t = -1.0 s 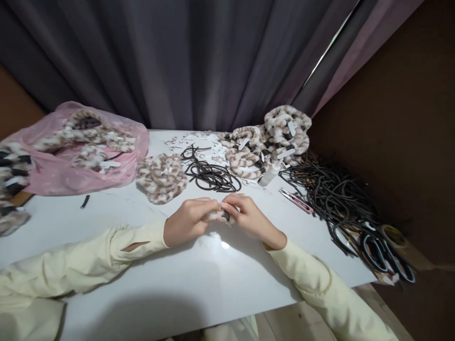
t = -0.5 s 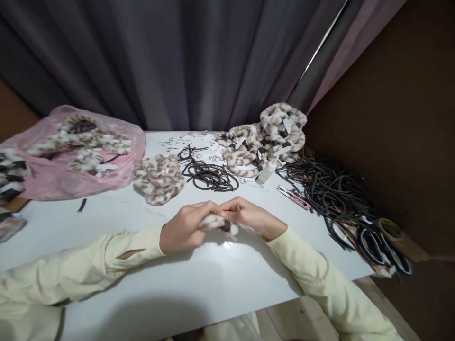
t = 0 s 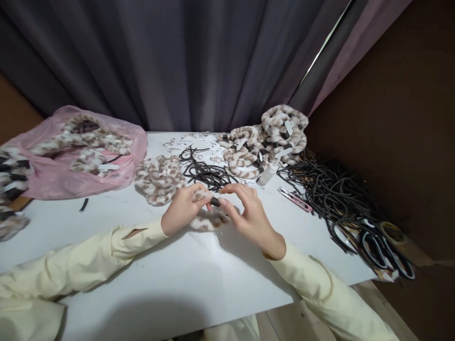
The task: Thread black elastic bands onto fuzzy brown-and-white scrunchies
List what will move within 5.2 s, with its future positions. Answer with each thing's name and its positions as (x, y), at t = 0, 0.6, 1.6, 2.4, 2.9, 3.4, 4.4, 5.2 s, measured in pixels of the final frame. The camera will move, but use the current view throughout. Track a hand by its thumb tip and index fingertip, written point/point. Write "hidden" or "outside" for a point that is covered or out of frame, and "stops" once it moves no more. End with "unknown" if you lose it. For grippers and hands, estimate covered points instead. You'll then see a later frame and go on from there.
fuzzy brown-and-white scrunchie: (210, 210) (206, 218) (215, 215) (213, 225) (212, 227) (213, 224) (217, 247) (211, 208)
left hand: (214, 196)/(210, 202) (214, 195)/(209, 203) (210, 204)/(216, 206) (218, 203)/(217, 203) (221, 213)/(220, 209) (220, 210)/(216, 204) (214, 236)/(222, 239) (220, 203)/(221, 197)
right hand: (224, 200)/(220, 195) (214, 206)/(221, 216) (232, 216)/(224, 216) (223, 205)/(228, 213) (223, 203)/(227, 210) (219, 208)/(213, 208) (226, 234)/(221, 229) (230, 209)/(221, 209)

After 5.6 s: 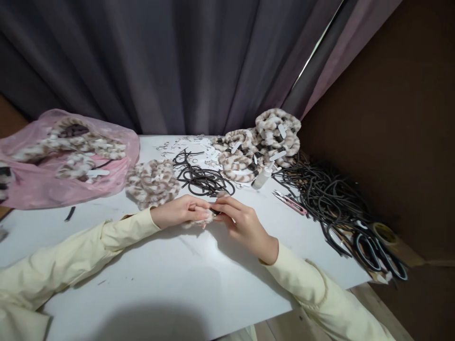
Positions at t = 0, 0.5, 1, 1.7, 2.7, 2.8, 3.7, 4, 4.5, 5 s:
fuzzy brown-and-white scrunchie: (203, 217) (196, 220) (204, 223) (203, 225) (202, 224) (203, 224) (212, 239) (216, 240) (199, 229) (201, 227)
left hand: (215, 216)/(215, 218) (212, 213)/(209, 224) (211, 214)/(198, 231) (212, 214)/(197, 226) (210, 209)/(198, 220) (210, 210)/(199, 221) (207, 231)/(204, 240) (204, 241)/(213, 238) (217, 217)/(215, 223) (222, 219)/(223, 213)
right hand: (220, 215)/(209, 210) (224, 217)/(207, 211) (217, 215)/(211, 213) (216, 215)/(211, 213) (231, 221)/(219, 222) (229, 220)/(222, 222) (215, 229)/(212, 224) (214, 238)/(211, 236) (223, 224)/(215, 227) (224, 220)/(209, 212)

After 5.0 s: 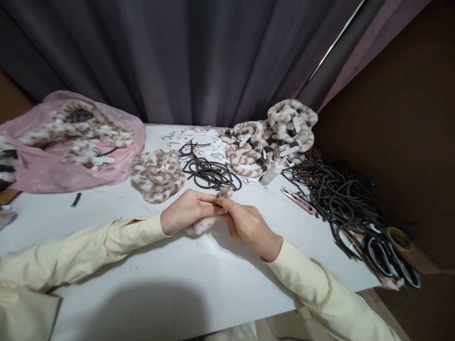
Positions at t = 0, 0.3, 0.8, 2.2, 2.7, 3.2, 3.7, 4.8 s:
fuzzy brown-and-white scrunchie: (207, 221) (205, 222) (212, 215) (212, 211) (213, 212) (213, 211) (212, 212) (208, 207)
left hand: (229, 214)/(229, 208) (228, 216)/(226, 208) (227, 213)/(228, 202) (215, 209)/(212, 220) (216, 212)/(213, 224) (216, 216)/(211, 226) (215, 215)/(212, 223) (216, 202)/(212, 211)
right hand: (230, 215)/(216, 206) (231, 214)/(217, 197) (229, 213)/(216, 198) (217, 211)/(218, 214) (215, 216)/(216, 217) (217, 218)/(217, 217) (217, 215)/(217, 216) (222, 211)/(215, 198)

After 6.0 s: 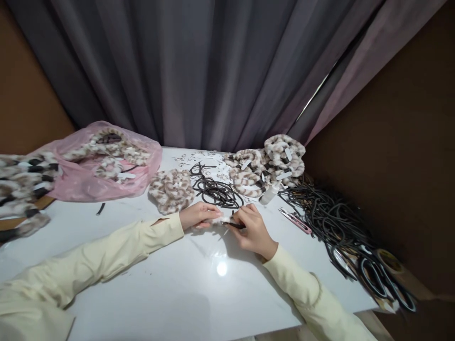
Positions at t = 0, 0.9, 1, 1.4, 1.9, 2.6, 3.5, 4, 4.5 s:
fuzzy brown-and-white scrunchie: (217, 220) (215, 217) (216, 213) (205, 208) (175, 11) (208, 245) (205, 249) stops
black elastic band: (235, 225) (260, 232) (246, 222) (272, 227) (241, 224) (258, 229) (215, 230) (216, 230) (221, 228)
left hand: (224, 214)/(221, 220) (224, 211)/(228, 214) (228, 207)/(229, 210) (231, 196)/(216, 203) outside/(169, 10) (224, 238)/(221, 231) (220, 222)/(216, 239) (221, 234)/(218, 241) (220, 238)/(214, 238)
right hand: (231, 224)/(238, 229) (265, 236)/(261, 223) (249, 238)/(245, 222) (239, 226)/(237, 230) (241, 206)/(246, 200) (235, 204)/(232, 203) (220, 225)/(219, 232) (220, 227)/(215, 234) (228, 218)/(221, 227)

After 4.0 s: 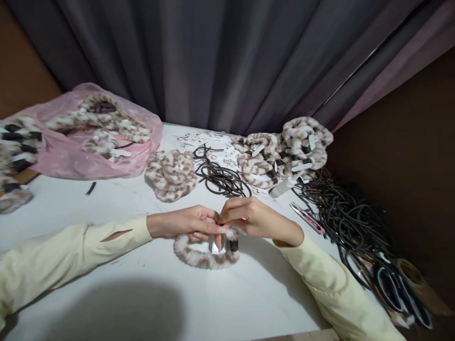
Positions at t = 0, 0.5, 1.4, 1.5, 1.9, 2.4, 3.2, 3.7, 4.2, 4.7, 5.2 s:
fuzzy brown-and-white scrunchie: (207, 246) (209, 245) (207, 241) (204, 235) (201, 219) (206, 211) (223, 226) (223, 225) (211, 220) (213, 202) (216, 196)
black elastic band: (220, 224) (225, 223) (219, 209) (220, 204) (215, 207) (217, 207) (228, 214) (224, 208) (230, 210) (212, 220) (221, 222)
left hand: (226, 231)/(221, 237) (223, 234)/(216, 231) (221, 228)/(211, 226) (221, 218)/(210, 217) (211, 205)/(207, 204) (214, 199)/(208, 195) (214, 223)/(219, 227) (209, 227)/(226, 223) (220, 201)/(213, 203) (215, 203)/(212, 201) (206, 202)/(222, 192)
right hand: (225, 222)/(218, 229) (234, 213)/(226, 221) (225, 207)/(211, 202) (230, 200)/(218, 193) (218, 216)/(214, 220) (217, 210)/(218, 217) (243, 209)/(230, 214) (230, 207)/(220, 206) (237, 208)/(224, 207) (213, 206)/(220, 220) (231, 213)/(230, 222)

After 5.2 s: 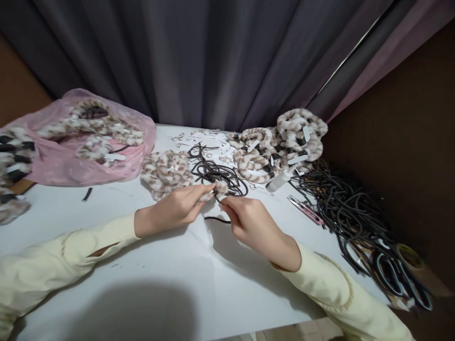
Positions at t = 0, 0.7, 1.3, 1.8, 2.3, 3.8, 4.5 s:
fuzzy brown-and-white scrunchie: (212, 194) (212, 203) (217, 191) (221, 191) (226, 196) (213, 194) (219, 185)
black elastic band: (218, 219) (214, 215) (216, 224) (227, 228) (224, 196) (223, 191) (217, 210)
left hand: (202, 200)/(217, 190) (216, 197)/(217, 197) (214, 179)/(217, 183) (219, 186)/(220, 194) (224, 192)/(223, 198) (221, 173)/(213, 184) (214, 177)/(216, 181)
right hand: (228, 209)/(227, 219) (232, 204)/(218, 210) (225, 198)/(215, 201) (232, 196)/(223, 197) (233, 188)/(230, 193) (216, 192)/(214, 191) (218, 197)/(220, 208)

